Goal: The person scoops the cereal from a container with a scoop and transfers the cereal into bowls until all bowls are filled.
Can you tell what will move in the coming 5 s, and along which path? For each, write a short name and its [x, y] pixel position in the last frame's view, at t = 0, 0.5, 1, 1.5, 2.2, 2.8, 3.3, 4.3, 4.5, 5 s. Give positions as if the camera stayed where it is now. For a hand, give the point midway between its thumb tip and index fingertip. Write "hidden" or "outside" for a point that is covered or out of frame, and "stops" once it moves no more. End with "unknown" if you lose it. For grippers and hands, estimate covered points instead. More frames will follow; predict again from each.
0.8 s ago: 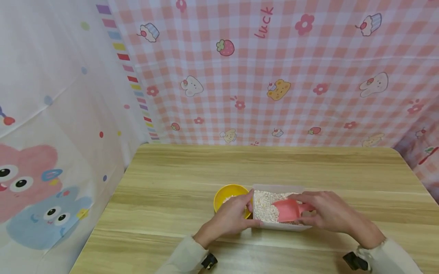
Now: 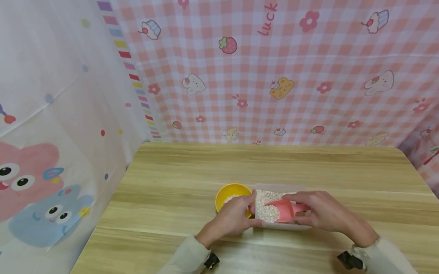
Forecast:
pink plastic scoop: [282, 211] [276, 210] [277, 209] [278, 208] [279, 207] [281, 206] [279, 204] stops
left hand: [258, 202] [258, 202] [258, 203] [258, 203] [257, 203] [258, 203] [255, 199] [226, 191] [227, 196] [231, 198]

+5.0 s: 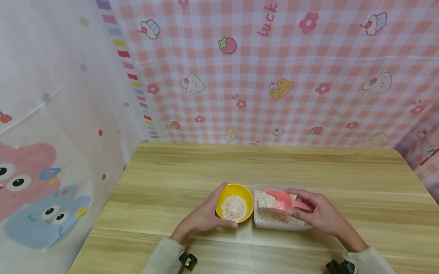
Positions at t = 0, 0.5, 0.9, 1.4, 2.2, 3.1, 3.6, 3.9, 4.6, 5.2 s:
pink plastic scoop: [279, 202] [279, 202] [278, 201] [272, 200] [256, 197] [245, 197] [242, 199] [240, 199] [239, 200] [237, 200]
right hand: [282, 199] [282, 199] [282, 198] [274, 199] [259, 194] [245, 193] [243, 194] [242, 195] [240, 196] [237, 197]

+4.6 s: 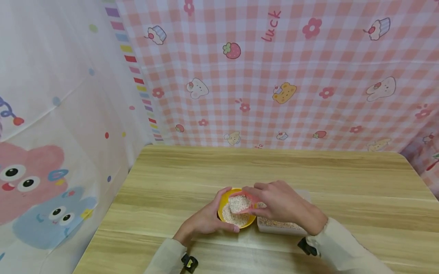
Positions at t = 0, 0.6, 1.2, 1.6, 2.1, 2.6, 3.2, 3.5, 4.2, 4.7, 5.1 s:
pink plastic scoop: [242, 202] [241, 203] [239, 203] [239, 200] [242, 200] [254, 200] [281, 203] [290, 207] [301, 212] [300, 214] [298, 215]
right hand: [243, 199] [240, 200] [236, 200] [240, 197] [243, 198] [257, 198] [285, 201] [293, 204] [300, 210] [298, 213] [296, 214]

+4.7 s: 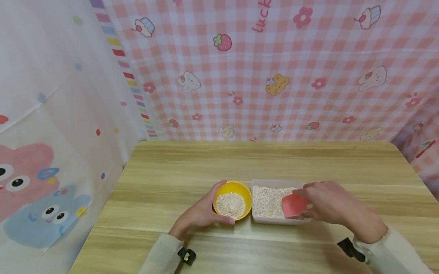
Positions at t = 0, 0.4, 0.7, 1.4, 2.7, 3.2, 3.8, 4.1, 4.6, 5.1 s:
pink plastic scoop: [294, 205] [292, 206] [290, 206] [287, 205] [277, 201] stops
left hand: [229, 196] [229, 194] [235, 188] [255, 195] stops
right hand: [292, 204] [289, 205] [287, 205] [284, 205] [273, 198] [274, 197] [275, 197] [276, 198] stops

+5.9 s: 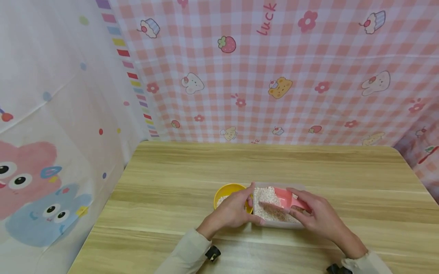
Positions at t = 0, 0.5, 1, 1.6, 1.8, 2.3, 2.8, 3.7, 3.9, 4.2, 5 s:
pink plastic scoop: [280, 199] [280, 199] [279, 199] [279, 200] [279, 200] [279, 199] [280, 198] [280, 198] [280, 197] [279, 194] [265, 188]
left hand: [257, 197] [256, 198] [254, 194] [232, 189] [227, 190] [227, 198] stops
right hand: [283, 197] [284, 197] [283, 197] [283, 197] [283, 197] [283, 197] [283, 196] [283, 197] [284, 195] [284, 192] [270, 186]

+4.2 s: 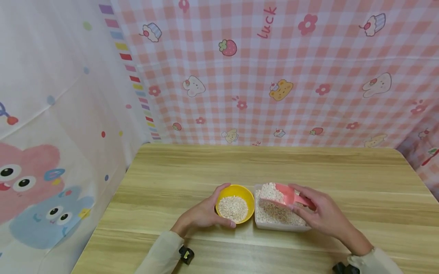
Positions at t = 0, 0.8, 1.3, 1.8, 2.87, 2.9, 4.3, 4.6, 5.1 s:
pink plastic scoop: [281, 196] [266, 190] [258, 191] [254, 192] [252, 193] stops
right hand: [285, 194] [271, 188] [264, 189] [259, 189] [255, 190] [255, 190] [250, 190] stops

